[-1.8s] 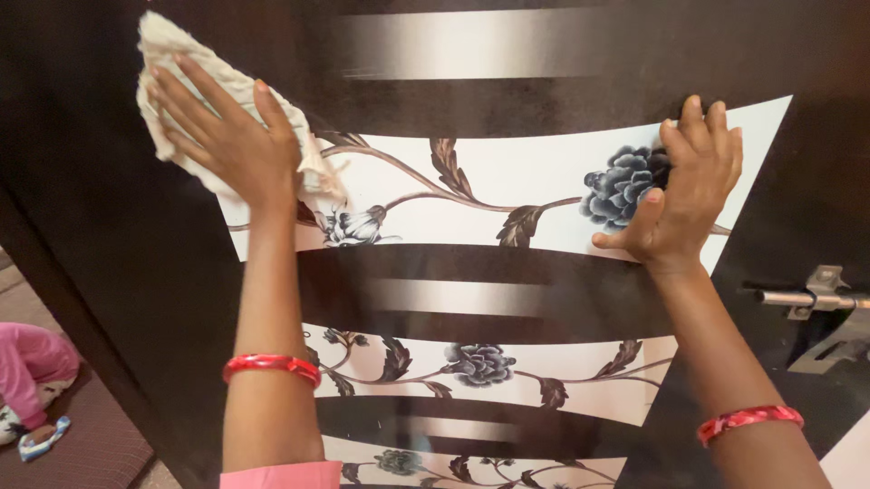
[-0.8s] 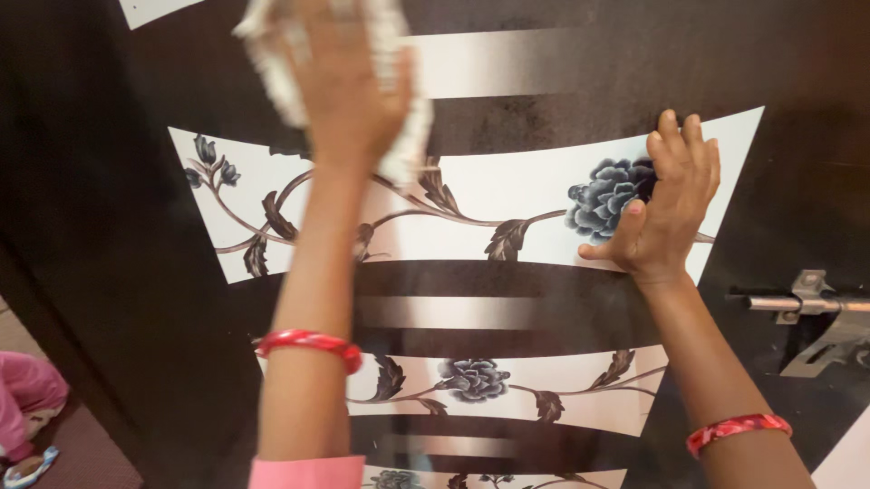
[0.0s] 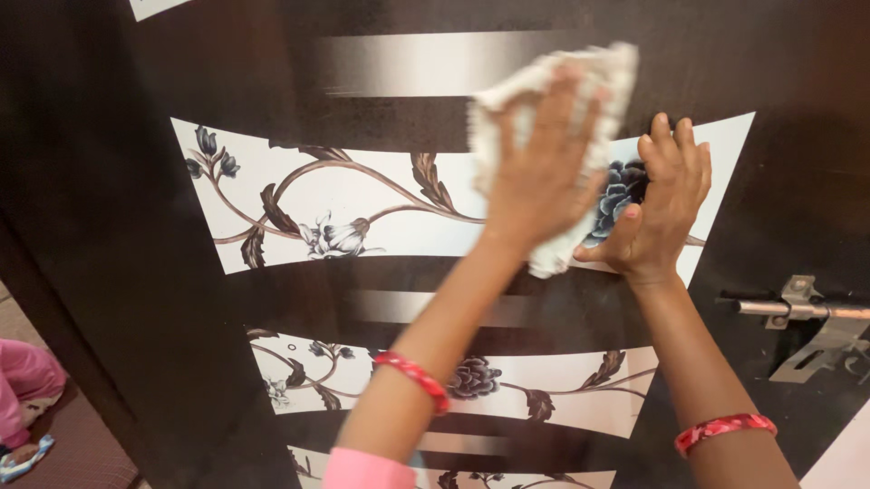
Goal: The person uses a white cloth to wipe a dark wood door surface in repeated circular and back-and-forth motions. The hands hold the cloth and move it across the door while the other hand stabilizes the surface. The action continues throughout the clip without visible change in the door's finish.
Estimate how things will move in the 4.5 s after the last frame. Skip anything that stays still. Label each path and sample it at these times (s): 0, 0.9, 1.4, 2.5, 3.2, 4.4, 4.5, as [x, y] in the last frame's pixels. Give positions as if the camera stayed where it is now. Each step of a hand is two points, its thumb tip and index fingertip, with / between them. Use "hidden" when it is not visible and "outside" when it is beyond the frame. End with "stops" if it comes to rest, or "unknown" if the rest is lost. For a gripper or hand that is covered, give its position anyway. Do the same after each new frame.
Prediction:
white cloth: [551, 149] [242, 188] [558, 198] [297, 217] [523, 234] [541, 248] [557, 251]
left hand: [602, 167]/[598, 85] [289, 170]/[215, 133] [605, 218]/[597, 145] [343, 211]/[282, 170] [561, 255]/[568, 188] [580, 266]/[577, 203] [598, 272]/[604, 208]
right hand: [621, 201]/[644, 139] [611, 211]/[640, 148] [610, 207]/[638, 148] [621, 201]/[631, 150] stops

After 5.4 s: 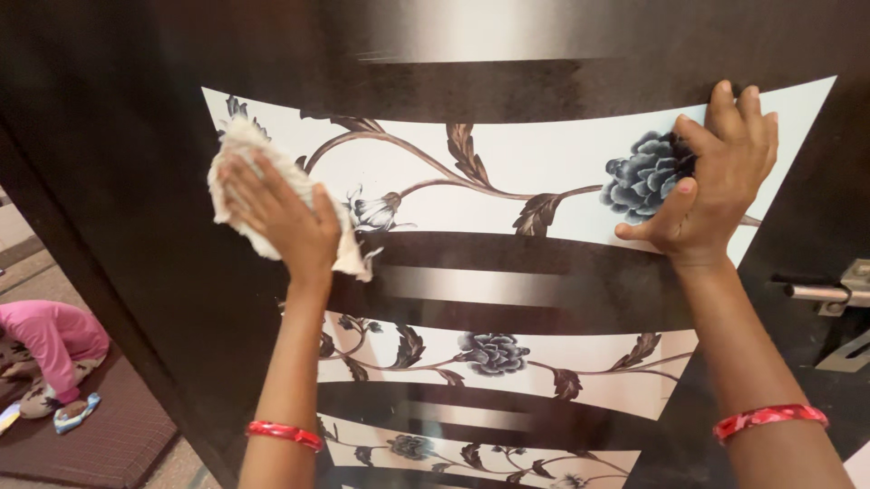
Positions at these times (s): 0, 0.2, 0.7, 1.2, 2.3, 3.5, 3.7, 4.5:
white cloth: [279, 200] [400, 158] [516, 197] [270, 175] [409, 190] [421, 164] [277, 138] [551, 191]
left hand: [316, 181]/[247, 148] [453, 166]/[403, 109] [558, 220]/[558, 154] [304, 160]/[240, 129] [454, 199]/[432, 139] [466, 177]/[452, 111] [327, 135]/[267, 86] [585, 228]/[620, 162]
right hand: [665, 179]/[682, 129] [668, 177]/[684, 127] [667, 179]/[686, 129] [665, 182]/[680, 129] [655, 202]/[721, 112] [658, 199]/[735, 110] [667, 191]/[730, 105] [681, 183]/[734, 106]

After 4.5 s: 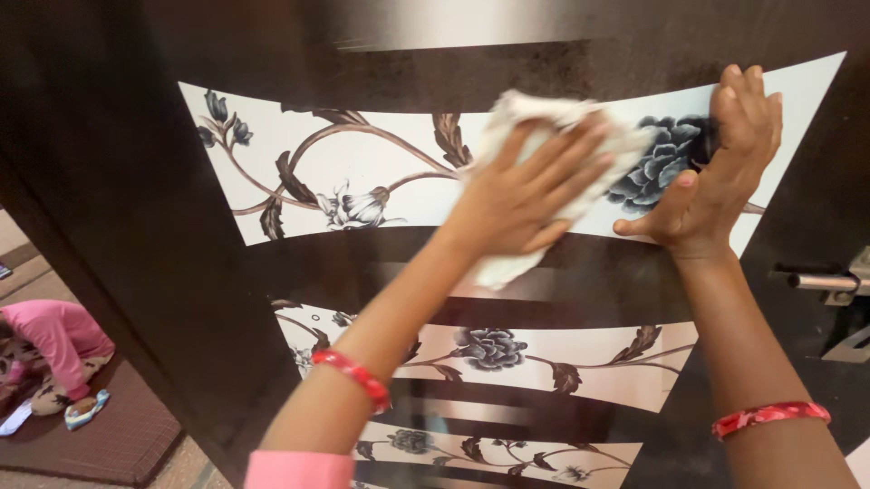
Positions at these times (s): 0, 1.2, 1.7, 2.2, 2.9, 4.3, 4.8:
white cloth: [541, 181] [511, 172] [292, 140] [580, 192] [284, 198] [303, 176] [612, 149]
left hand: [576, 218]/[610, 149] [551, 203]/[568, 128] [335, 127]/[265, 83] [611, 229]/[634, 152] [335, 189]/[269, 144] [358, 172]/[292, 121] [666, 179]/[664, 88]
right hand: [670, 170]/[725, 89] [672, 169]/[704, 98] [653, 182]/[698, 98] [678, 170]/[704, 100] [651, 184]/[701, 97] [664, 173]/[688, 106] [678, 165]/[671, 105]

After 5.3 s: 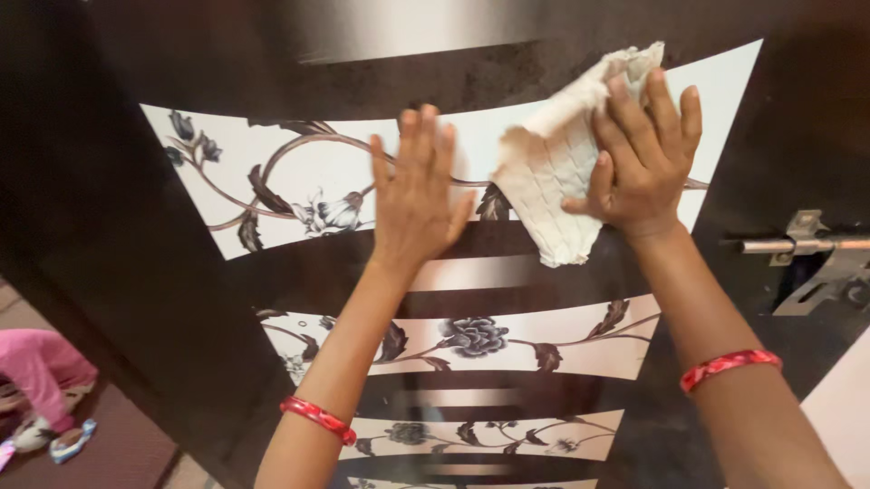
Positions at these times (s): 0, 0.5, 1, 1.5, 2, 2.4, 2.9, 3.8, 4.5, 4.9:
white cloth: [578, 156] [580, 160] [456, 141] [676, 101] [407, 75] [660, 69] [402, 128] [658, 121] [643, 194] [636, 225]
left hand: [471, 190]/[441, 126] [434, 177]/[392, 120] [414, 182]/[394, 143] [418, 181]/[391, 130] [392, 183]/[361, 138] [397, 184]/[377, 134] [391, 185]/[336, 142] [390, 184]/[380, 137] stops
right hand: [606, 152]/[602, 116] [562, 163]/[578, 112] [444, 160]/[412, 90] [648, 82]/[695, 4] [397, 92]/[354, 22] [624, 40]/outside [390, 153]/[366, 82] [605, 122]/[676, 32] unknown

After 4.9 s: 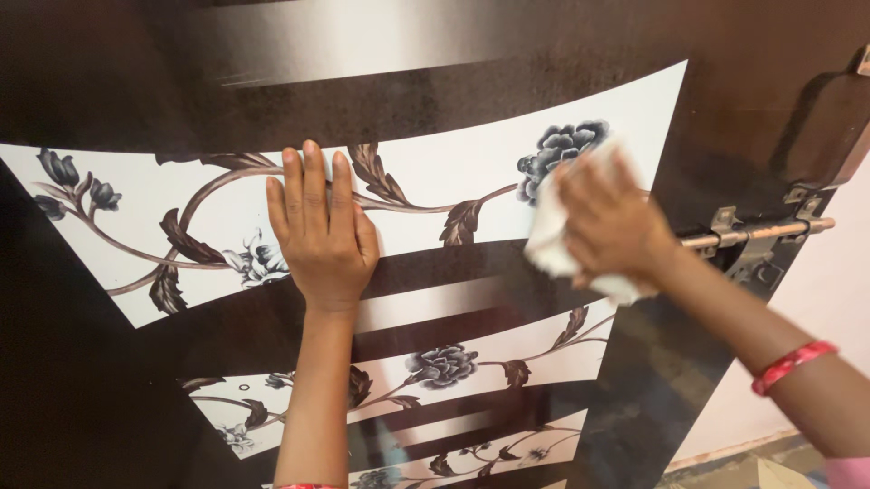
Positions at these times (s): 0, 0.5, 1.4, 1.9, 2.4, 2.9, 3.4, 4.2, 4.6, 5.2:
white cloth: [591, 224] [624, 66] [561, 91] [583, 196] [551, 72] [558, 216] [484, 96] [356, 164] [538, 68] [362, 79]
left hand: [348, 204]/[338, 153] [342, 206]/[332, 154] [342, 206]/[333, 155] [343, 206]/[332, 154] [340, 207]/[328, 154] [343, 207]/[330, 155] [348, 204]/[332, 153] [362, 214]/[306, 155] [345, 203]/[329, 152] [346, 214]/[282, 176]
right hand: [564, 249]/[570, 209] [597, 74]/[596, 2] [545, 130]/[538, 84] [565, 221]/[564, 170] [534, 98]/[531, 56] [540, 260]/[535, 218] [467, 129]/[452, 80] [362, 222]/[318, 166] [516, 54]/outside [365, 113]/[360, 63]

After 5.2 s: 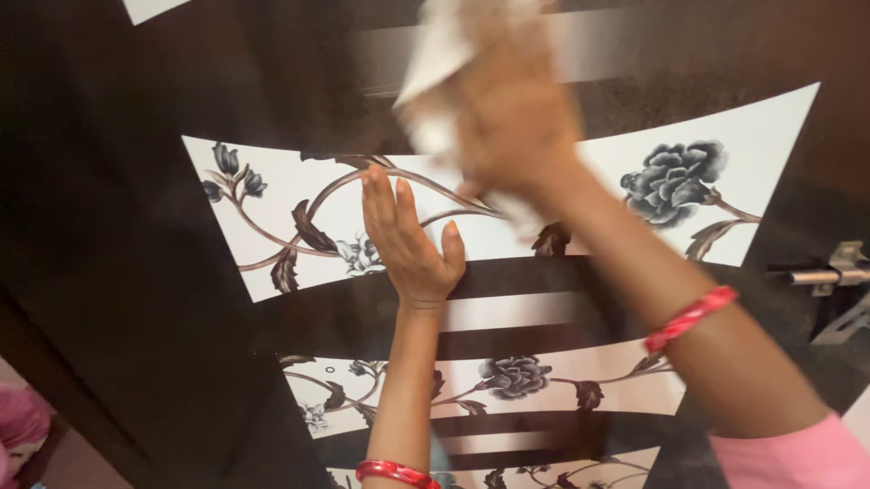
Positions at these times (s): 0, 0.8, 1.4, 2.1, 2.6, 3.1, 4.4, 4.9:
white cloth: [476, 95] [671, 86] [777, 228] [501, 140] [754, 215] [631, 228] [581, 281] [529, 265]
left hand: [450, 220]/[403, 180] [435, 211]/[405, 168] [436, 212]/[423, 168] [440, 215]/[399, 172] [435, 214]/[417, 168] [439, 216]/[418, 170] [435, 216]/[430, 172] [425, 217]/[424, 176]
right hand: [475, 126]/[476, 81] [660, 40]/outside [743, 199]/[837, 181] [487, 158]/[482, 100] [751, 193]/[804, 162] [601, 215]/[632, 191] [548, 281]/[590, 232] [507, 267]/[521, 209]

